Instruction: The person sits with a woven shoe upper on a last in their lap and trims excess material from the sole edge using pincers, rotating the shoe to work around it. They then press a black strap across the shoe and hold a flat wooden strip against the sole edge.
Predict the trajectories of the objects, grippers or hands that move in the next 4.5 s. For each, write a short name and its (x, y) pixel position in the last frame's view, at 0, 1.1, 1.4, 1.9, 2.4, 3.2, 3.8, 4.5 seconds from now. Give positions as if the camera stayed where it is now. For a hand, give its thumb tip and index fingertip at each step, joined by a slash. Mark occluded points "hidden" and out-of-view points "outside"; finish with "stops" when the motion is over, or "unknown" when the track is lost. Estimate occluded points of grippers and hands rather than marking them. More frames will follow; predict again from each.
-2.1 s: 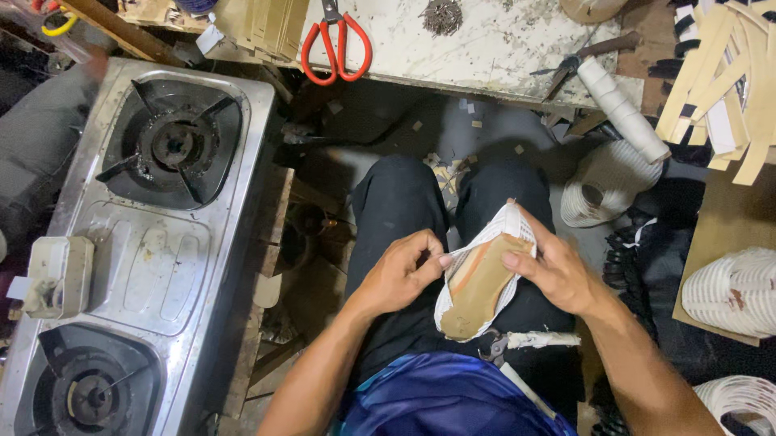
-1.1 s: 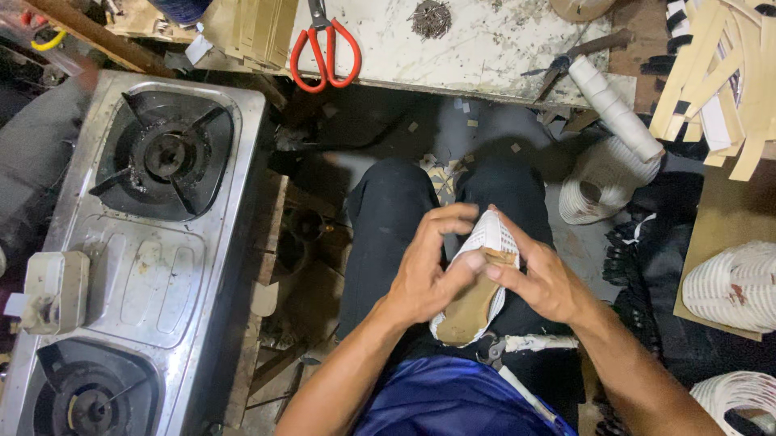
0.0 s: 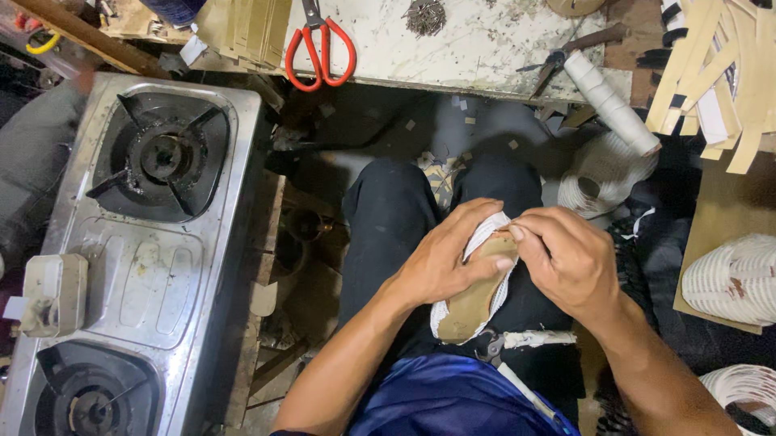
white woven shoe on a last: (475, 280) (480, 297) (483, 308) (515, 323) (492, 309) (474, 296) (463, 287) (451, 278)
pincers with white-wrapped handles: (508, 358) (544, 349) (549, 331) (565, 339) (545, 331) (524, 300) (519, 277) (497, 267)
left hand: (501, 266)/(495, 205) (499, 279)/(490, 209) (496, 295)/(495, 221) (519, 321)/(533, 251) (504, 299)/(504, 228) (480, 273)/(475, 208) (476, 262)/(467, 201) (460, 245)/(453, 188)
right hand: (515, 228)/(519, 222) (555, 381)/(547, 323) (543, 359)/(527, 334) (572, 362)/(545, 338) (538, 346)/(508, 321) (508, 307)/(499, 309) (511, 292)/(524, 307) (495, 278)/(494, 264)

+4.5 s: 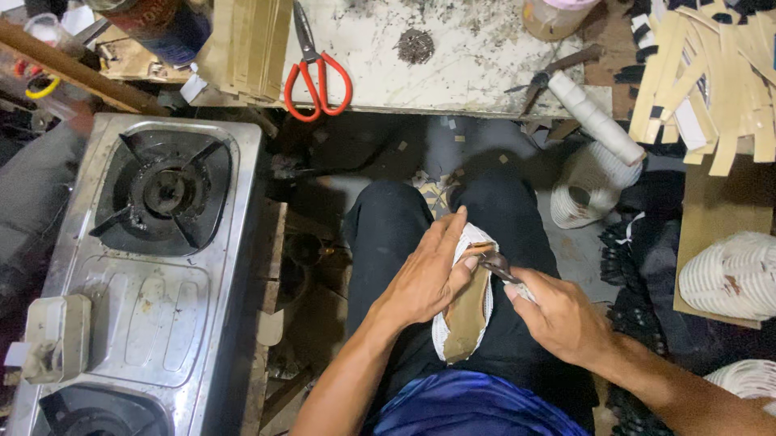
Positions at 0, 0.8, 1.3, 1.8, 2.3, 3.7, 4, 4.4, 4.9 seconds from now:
white woven shoe on a last: (466, 294) (457, 287) (451, 287) (455, 288) (471, 302) (498, 311) (493, 307) (497, 313) (485, 318)
pincers with white-wrapped handles: (512, 280) (556, 233) (471, 67) (517, 266) (524, 262) (530, 297) (516, 296) (530, 305) (518, 323)
left hand: (472, 261)/(460, 206) (462, 253)/(454, 211) (457, 252)/(442, 209) (463, 254)/(447, 216) (487, 280)/(471, 226) (497, 277)/(501, 238) (485, 274)/(493, 236) (492, 283)/(500, 243) (489, 273)/(481, 251)
right hand: (508, 291)/(506, 277) (560, 256)/(569, 248) (470, 82)/(478, 72) (517, 277)/(504, 279) (527, 282)/(529, 289) (533, 314)/(531, 324) (509, 306)/(509, 307) (538, 327)/(551, 325) (528, 336)/(519, 333)

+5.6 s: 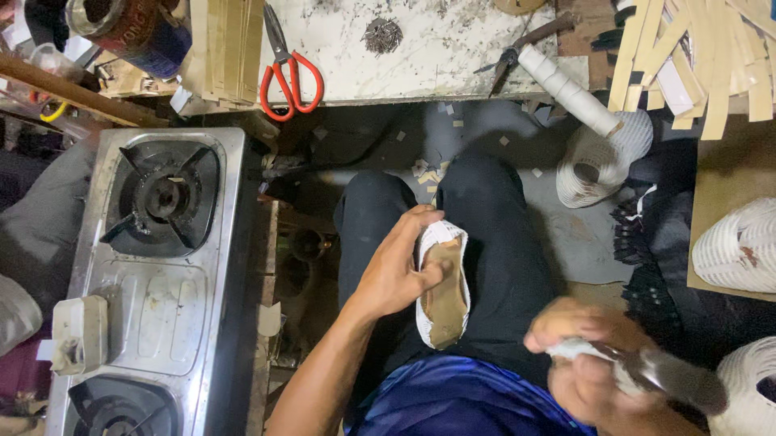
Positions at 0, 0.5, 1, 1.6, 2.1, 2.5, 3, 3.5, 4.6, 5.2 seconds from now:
white woven shoe on a last: (443, 285) (446, 282) (437, 280) (459, 249) (426, 207) (425, 214) (423, 206) (432, 205) stops
pincers with white-wrapped handles: (624, 366) (556, 330) (521, 285) (514, 293) (448, 260) (442, 267) (440, 255) (464, 251) (472, 244) (496, 221)
left hand: (444, 268)/(439, 216) (445, 265)/(445, 212) (438, 260)/(437, 208) (454, 286)/(434, 231) (389, 243)/(389, 209) (398, 268)/(400, 230) (413, 229)/(416, 198) (412, 246)/(427, 202) (432, 218)/(441, 179) (429, 224)/(445, 181)
right hand: (592, 340)/(571, 314) (517, 310)/(504, 313) (495, 286)/(498, 296) (510, 303)/(502, 307) (448, 276)/(434, 262) (449, 287)/(433, 246) (454, 273)/(446, 239) (465, 266)/(452, 249) (469, 255)/(463, 241) (487, 231)/(485, 208)

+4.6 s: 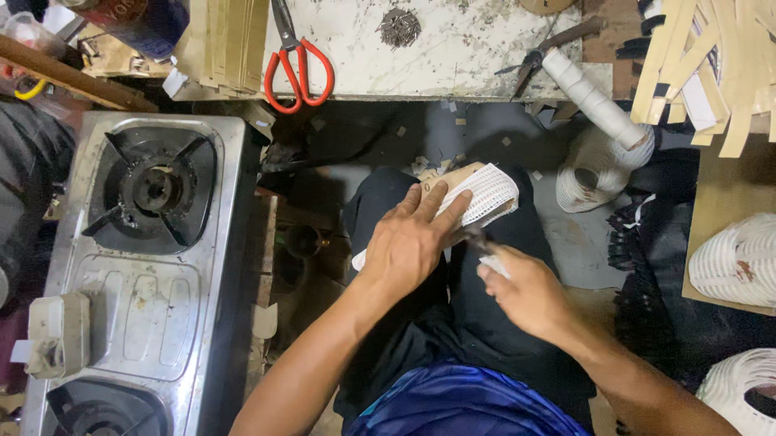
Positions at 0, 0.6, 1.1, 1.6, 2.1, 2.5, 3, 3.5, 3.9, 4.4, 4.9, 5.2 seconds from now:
white woven shoe on a last: (449, 214) (454, 213) (454, 210) (449, 208) (444, 205) (442, 204) (445, 207) (433, 204) (431, 208) (485, 162) (429, 197) (419, 195)
pincers with white-wrapped handles: (490, 257) (518, 236) (514, 233) (508, 243) (503, 224) (502, 223) (524, 247) (449, 244) (459, 263) (519, 293) (456, 279) (447, 267)
left hand: (453, 230)/(466, 190) (449, 236)/(469, 192) (473, 221)/(474, 188) (467, 214)/(471, 177) (456, 217)/(468, 173) (457, 214)/(465, 173) (412, 251)/(411, 191) (403, 249)/(400, 196) (404, 251)/(399, 197) (500, 180)/(502, 116) (399, 257)/(390, 220) (391, 255)/(379, 218)
right hand: (486, 268)/(479, 252) (509, 246)/(507, 221) (521, 254)/(515, 222) (503, 241)/(509, 215) (513, 239)/(515, 214) (510, 241)/(514, 223) (506, 246)/(509, 229) (457, 262)/(466, 255) (456, 275)/(461, 272) (500, 302)/(495, 271) (453, 292)/(442, 288) (444, 279)/(433, 270)

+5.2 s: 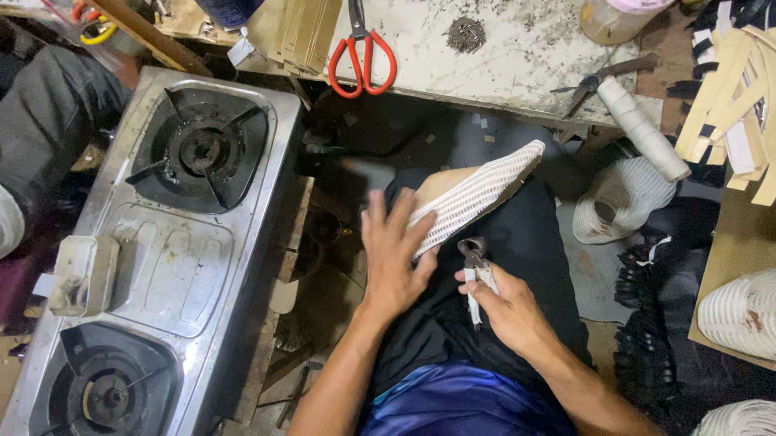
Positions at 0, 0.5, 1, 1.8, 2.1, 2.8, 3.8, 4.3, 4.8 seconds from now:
white woven shoe on a last: (470, 197) (480, 199) (494, 209) (507, 212) (509, 211) (508, 214) (505, 207) (515, 207) (514, 209)
pincers with white-wrapped handles: (478, 272) (479, 257) (484, 266) (528, 257) (533, 255) (531, 258) (567, 248) (578, 240) (563, 249)
left hand: (432, 251)/(429, 213) (438, 254)/(452, 221) (442, 260)/(461, 226) (470, 250)/(491, 212) (468, 245)/(492, 205) (495, 240)/(519, 199) (521, 210)/(532, 168) (515, 217)/(527, 171) (509, 227)/(523, 180)
right hand: (474, 284)/(463, 274) (479, 274)/(474, 241) (486, 285)/(487, 252) (534, 281)/(526, 236) (530, 273)/(525, 232) (537, 274)/(520, 258) (564, 262)/(562, 235) (570, 231)/(568, 231) (557, 264)/(552, 270)

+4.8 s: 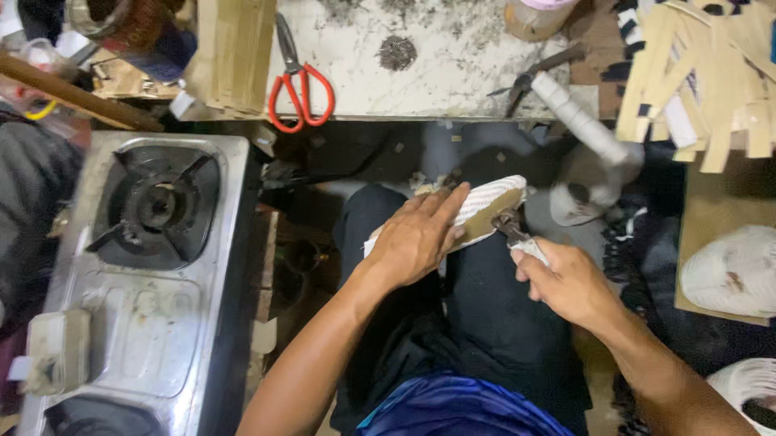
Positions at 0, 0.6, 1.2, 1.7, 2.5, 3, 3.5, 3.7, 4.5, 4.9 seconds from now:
white woven shoe on a last: (461, 216) (449, 223) (443, 220) (418, 216) (458, 313) (472, 321) (463, 320) (463, 318) (472, 331) (465, 329)
pincers with white-wrapped handles: (523, 243) (528, 243) (541, 139) (456, 50) (513, 290) (519, 287) (523, 289) (517, 299) (533, 306) (531, 306)
left hand: (460, 235)/(464, 186) (454, 247)/(463, 194) (452, 246)/(460, 188) (389, 270)/(382, 225) (468, 285)/(451, 220) (493, 295)/(482, 227) (485, 301)/(478, 241) (478, 288)/(475, 239) (495, 302)/(485, 243) (485, 304)/(481, 250)
right hand: (518, 260)/(517, 265) (528, 259)/(521, 248) (561, 157)/(552, 137) (460, 69)/(462, 52) (519, 312)/(504, 291) (563, 317)/(513, 268) (558, 312)/(517, 262) (532, 321)/(508, 269) (550, 335)/(515, 282) (537, 328)/(517, 278)

